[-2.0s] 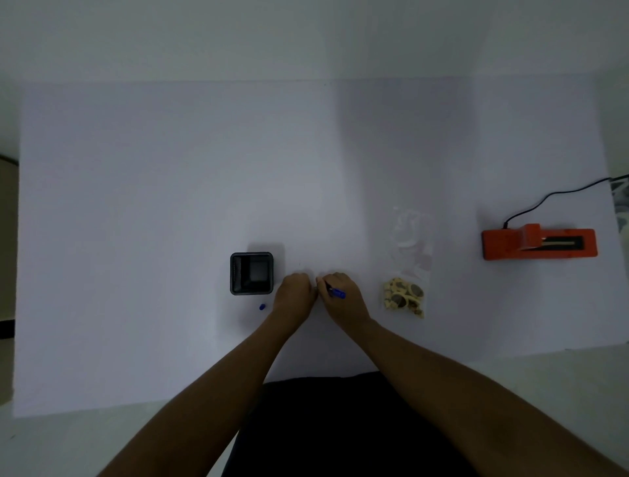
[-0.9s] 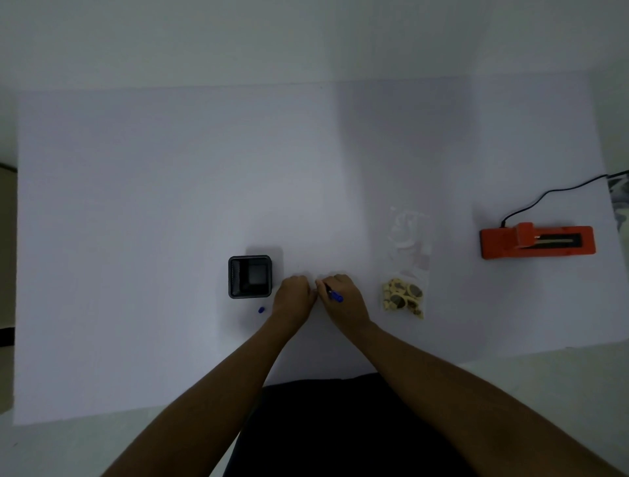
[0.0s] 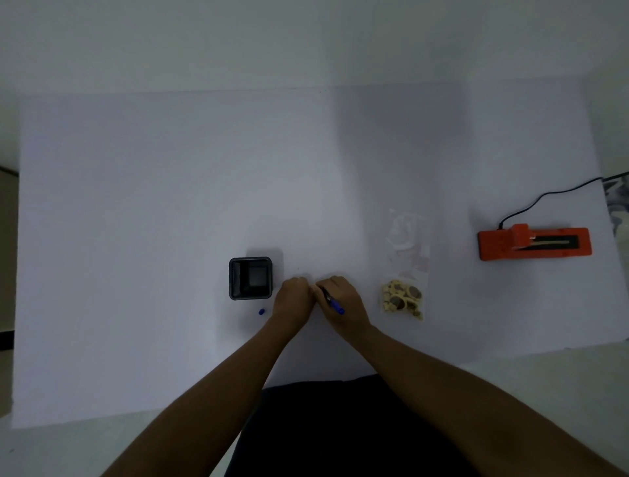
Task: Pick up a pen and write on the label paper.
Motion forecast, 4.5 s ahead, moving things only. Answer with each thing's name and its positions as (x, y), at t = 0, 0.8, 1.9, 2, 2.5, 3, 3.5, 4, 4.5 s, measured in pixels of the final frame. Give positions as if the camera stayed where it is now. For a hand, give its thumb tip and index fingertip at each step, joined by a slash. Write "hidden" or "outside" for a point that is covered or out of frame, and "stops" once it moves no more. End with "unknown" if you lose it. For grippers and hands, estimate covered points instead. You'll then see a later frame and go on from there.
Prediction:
blue marker pen: (332, 302) (330, 299) (338, 301) (336, 302) (333, 301) (335, 302) (335, 304) (331, 303) (330, 317)
left hand: (305, 293)/(306, 297) (306, 293)/(307, 296) (313, 290)/(306, 296) (311, 291)/(305, 297) (306, 295)/(306, 298) (311, 292)/(306, 298) (311, 293)/(306, 299) (302, 297)/(304, 304) (266, 314)/(258, 309)
right hand: (316, 285)/(318, 293) (315, 285)/(318, 293) (323, 289)/(323, 296) (321, 292)/(321, 298) (319, 291)/(320, 300) (321, 291)/(320, 301) (322, 292)/(320, 300) (315, 290)/(315, 293) (308, 301)/(313, 307)

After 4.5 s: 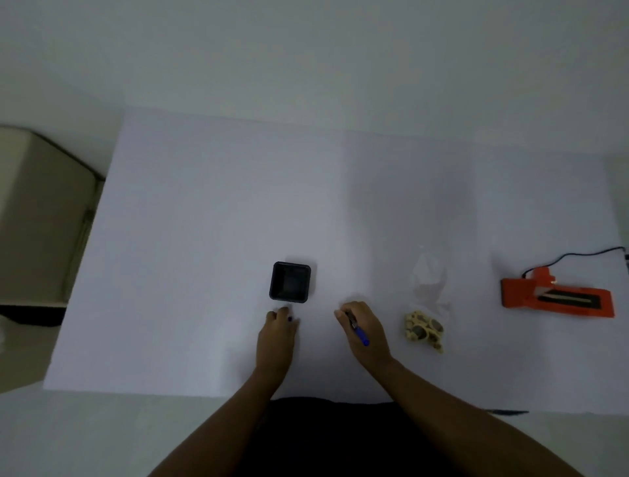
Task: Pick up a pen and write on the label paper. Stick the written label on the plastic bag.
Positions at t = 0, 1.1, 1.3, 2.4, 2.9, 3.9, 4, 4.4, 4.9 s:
blue marker pen: (358, 329) (353, 297) (360, 296) (315, 253) (281, 282) (280, 208) stops
small blue pen cap: (290, 318) (288, 286) (291, 283) (271, 249) (267, 272) (274, 196) stops
black mesh pen holder: (290, 282) (290, 282) (290, 282) (290, 282) (290, 282) (288, 217) stops
small white label: (328, 317) (328, 317) (328, 317) (328, 317) (328, 317) (328, 317) (328, 317) (328, 317) (342, 317)
left hand: (296, 319)/(289, 314) (270, 288)/(291, 289) (274, 286)/(295, 288) (256, 246)/(272, 260) (258, 265)/(256, 278) (280, 215)/(269, 208) (282, 218)/(271, 209) (341, 298)/(339, 299) (365, 315)/(349, 304)
right hand: (339, 311)/(342, 318) (346, 273)/(313, 284) (353, 272)/(320, 282) (337, 255)/(320, 263) (311, 287)/(309, 289) (310, 225)/(304, 222) (322, 236)/(316, 233) (370, 297)/(365, 293) (380, 326)/(371, 314)

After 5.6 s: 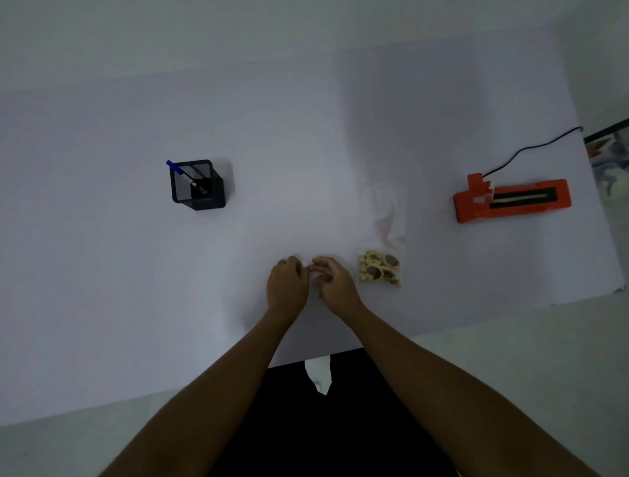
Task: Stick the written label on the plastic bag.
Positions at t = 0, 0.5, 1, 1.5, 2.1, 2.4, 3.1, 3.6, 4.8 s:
small white label: (311, 272) (298, 267) (307, 269) (383, 241) stops
left hand: (300, 268)/(300, 275) (285, 275)/(292, 276) (299, 273)/(307, 276) (361, 245)/(359, 244) (378, 236)/(374, 242) (375, 234)/(374, 242) (375, 235)/(372, 242) (379, 233)/(368, 235) (387, 231)/(362, 228)
right hand: (324, 279)/(315, 265) (320, 282)/(311, 265) (315, 273)/(314, 271) (397, 244)/(391, 251) (393, 239)/(395, 249) (389, 236)/(391, 243) (386, 236)/(394, 243) (388, 236)/(403, 242) (390, 229)/(401, 231)

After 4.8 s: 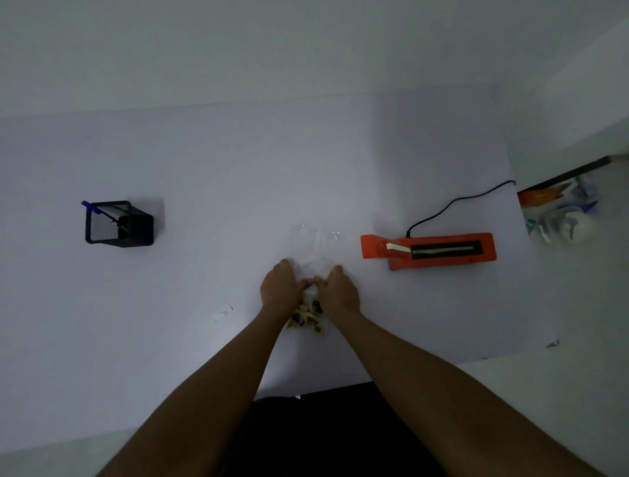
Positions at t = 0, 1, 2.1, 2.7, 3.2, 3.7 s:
small white label: (311, 282) (310, 283) (267, 223) stops
clear plastic bag of dried slices: (311, 290) (308, 289) (270, 231) stops
left hand: (313, 277)/(290, 272) (295, 281)/(288, 278) (250, 265)/(250, 267) (249, 275)/(256, 279) (350, 263)/(352, 270) (407, 244)/(398, 257)
right hand: (318, 275)/(331, 276) (323, 283)/(330, 285) (286, 252)/(286, 248) (313, 294)/(312, 292) (436, 300)/(434, 294) (483, 284)/(489, 253)

